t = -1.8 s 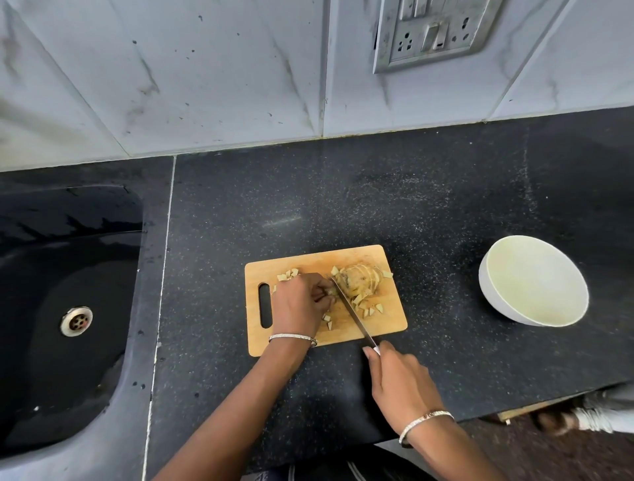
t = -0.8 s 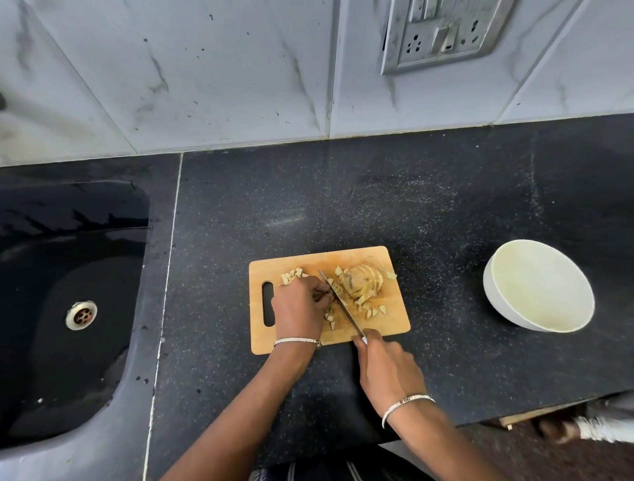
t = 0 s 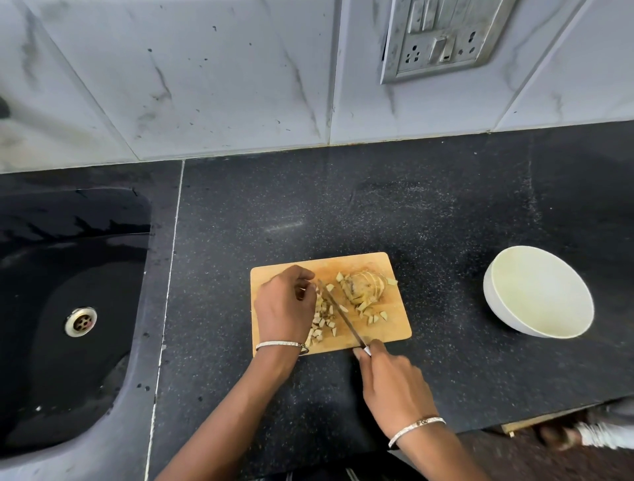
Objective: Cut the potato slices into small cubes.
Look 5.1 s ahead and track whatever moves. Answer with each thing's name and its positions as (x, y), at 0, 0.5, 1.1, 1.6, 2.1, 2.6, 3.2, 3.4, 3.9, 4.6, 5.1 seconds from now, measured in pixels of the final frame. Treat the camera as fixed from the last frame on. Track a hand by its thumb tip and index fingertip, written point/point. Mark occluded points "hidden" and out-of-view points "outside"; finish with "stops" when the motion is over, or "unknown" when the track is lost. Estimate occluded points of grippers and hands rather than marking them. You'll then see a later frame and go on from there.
kitchen knife with black handle: (358, 337) (367, 341) (375, 334) (367, 326) (361, 330) (362, 332) (373, 345) (383, 349) (405, 337) (415, 337) (416, 340)
left hand: (311, 283)/(313, 276) (327, 263)/(340, 260) (327, 273)/(331, 271) (332, 281)/(325, 281) (329, 279)/(327, 279) (327, 278)/(323, 282) (327, 275)/(332, 272) (328, 277)/(341, 274) (330, 285)/(327, 284) (368, 297)/(350, 272) (357, 294)/(347, 275)
right hand: (359, 348)/(364, 348) (367, 349)/(373, 354) (374, 346)/(384, 361) (363, 336)/(369, 351) (358, 337)/(365, 337) (359, 339)/(367, 364) (374, 353)/(384, 371) (383, 359)/(396, 380) (403, 351)/(418, 377) (412, 348)/(428, 377) (413, 354)/(432, 382)

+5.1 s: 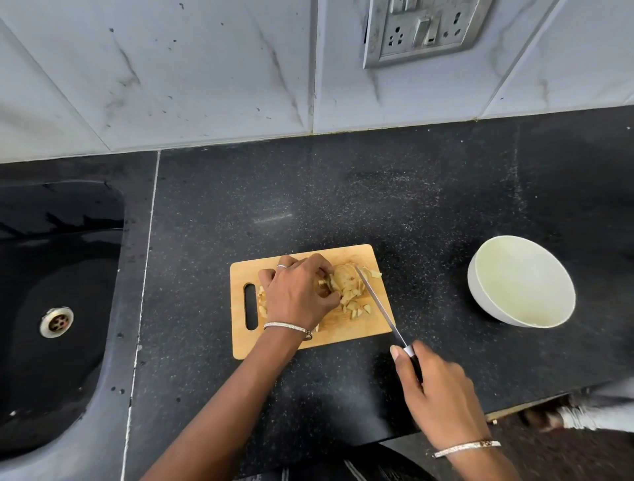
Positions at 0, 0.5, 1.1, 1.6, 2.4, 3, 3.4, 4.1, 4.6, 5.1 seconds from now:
kitchen knife with black handle: (398, 335) (372, 335) (354, 330) (352, 328) (352, 326) (345, 320) (361, 339) (345, 326) (343, 322) (363, 342)
left hand: (340, 289)/(329, 269) (330, 300)/(316, 273) (329, 297)/(319, 276) (331, 305)/(321, 280) (330, 302)/(321, 278) (331, 298)/(319, 277) (330, 299)/(320, 277) (322, 299)/(315, 286) stops
right hand: (395, 349)/(414, 377) (369, 347)/(384, 367) (350, 341)/(356, 354) (348, 339)/(353, 350) (349, 336)/(356, 347) (340, 327)/(348, 343) (362, 348)/(370, 364) (343, 334)/(349, 338) (341, 327)/(348, 331) (364, 349)/(374, 372)

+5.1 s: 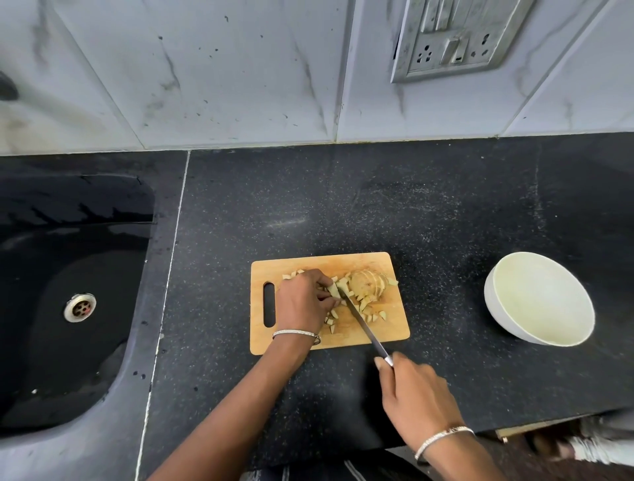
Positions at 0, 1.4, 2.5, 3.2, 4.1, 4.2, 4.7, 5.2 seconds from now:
kitchen knife with black handle: (378, 346) (355, 328) (364, 334) (377, 338) (358, 338) (359, 337) (378, 339) (366, 340)
small stack of potato slices: (337, 290) (340, 287) (338, 290) (339, 294) (336, 294) (336, 294) (329, 292) (326, 298)
left hand: (340, 303)/(332, 287) (330, 296)/(331, 283) (314, 280)/(330, 260) (343, 301)/(335, 299) (331, 295)/(332, 295) (330, 296)/(330, 295) (308, 288)/(317, 283) (323, 296)/(325, 285)
right hand: (379, 353)/(388, 376) (353, 330)/(358, 338) (364, 342)/(370, 342) (374, 347)/(383, 365) (360, 345)/(366, 352) (358, 344)/(366, 350) (375, 350)/(383, 364) (364, 350)/(374, 366)

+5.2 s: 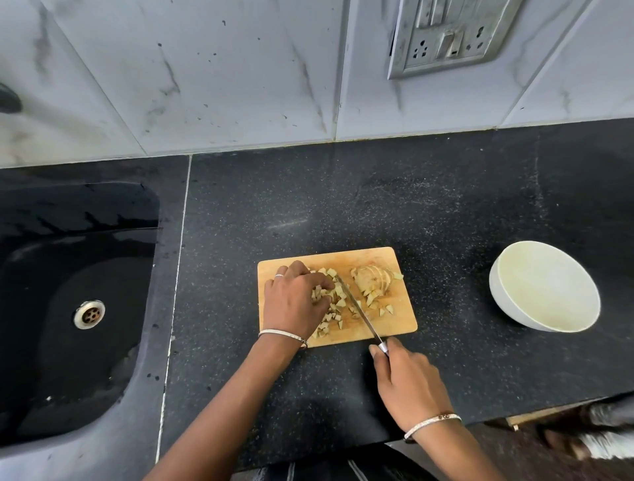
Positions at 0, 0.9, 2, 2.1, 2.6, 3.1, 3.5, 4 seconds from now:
kitchen knife with black handle: (374, 334) (385, 333) (379, 329) (377, 328) (383, 324) (437, 324) (426, 329) (419, 328)
stack of potato slices: hidden hidden (364, 278) (364, 278) (364, 278) (363, 276) (360, 277) (348, 280)
left hand: (330, 292)/(332, 282) (336, 283)/(336, 282) (339, 286)/(333, 283) (336, 284)/(334, 277) (346, 291)/(347, 296) (372, 288)/(359, 261) (377, 287)/(362, 268) (369, 285)/(355, 270)
right hand: (373, 344)/(383, 359) (383, 345)/(396, 365) (373, 340)/(392, 360) (373, 338)/(389, 351) (382, 331)/(397, 335) (433, 341)/(454, 365) (421, 345)/(441, 369) (415, 342)/(431, 364)

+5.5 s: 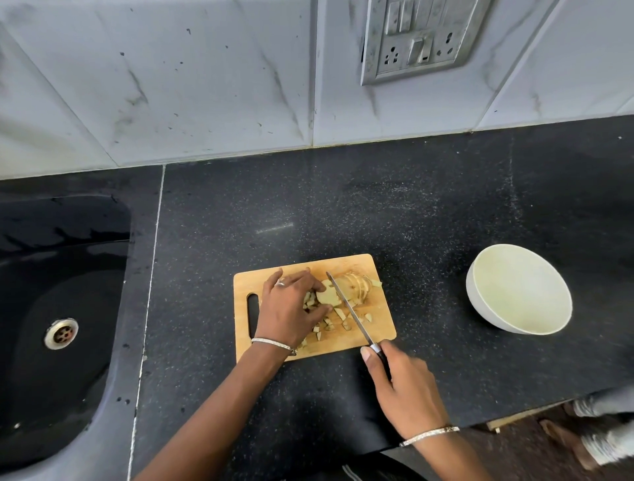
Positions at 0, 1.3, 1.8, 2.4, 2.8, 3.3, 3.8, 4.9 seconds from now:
kitchen knife with black handle: (367, 335) (354, 326) (357, 327) (373, 353) (371, 332) (351, 331) (352, 328) (355, 333)
left hand: (331, 308)/(322, 289) (333, 299)/(323, 281) (331, 299)/(322, 279) (331, 298)/(320, 283) (330, 300)/(318, 282) (323, 297)/(316, 282) (326, 296)/(317, 277) (325, 302)/(317, 283)
right hand: (365, 348)/(377, 369) (352, 331)/(357, 346) (357, 333)/(361, 344) (374, 360)/(386, 389) (374, 339)/(388, 370) (350, 337)/(358, 342) (351, 333)/(360, 342) (357, 345)/(360, 360)

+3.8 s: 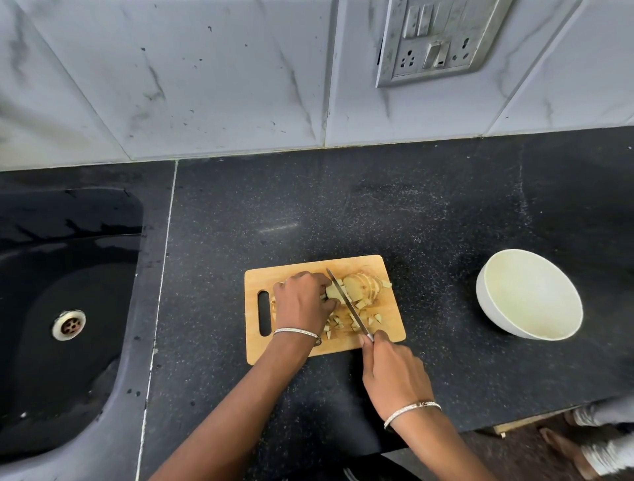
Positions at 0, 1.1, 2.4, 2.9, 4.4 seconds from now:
kitchen knife with black handle: (363, 327) (366, 333) (375, 344) (360, 337) (399, 366)
left hand: (337, 295)/(328, 276) (336, 301)/(327, 282) (331, 299)/(325, 286) (328, 297)/(326, 292) (355, 316)/(353, 312)
right hand: (363, 333)/(371, 342) (369, 344)/(370, 360) (379, 355)/(385, 378) (359, 345)/(361, 354) (402, 379)/(413, 405)

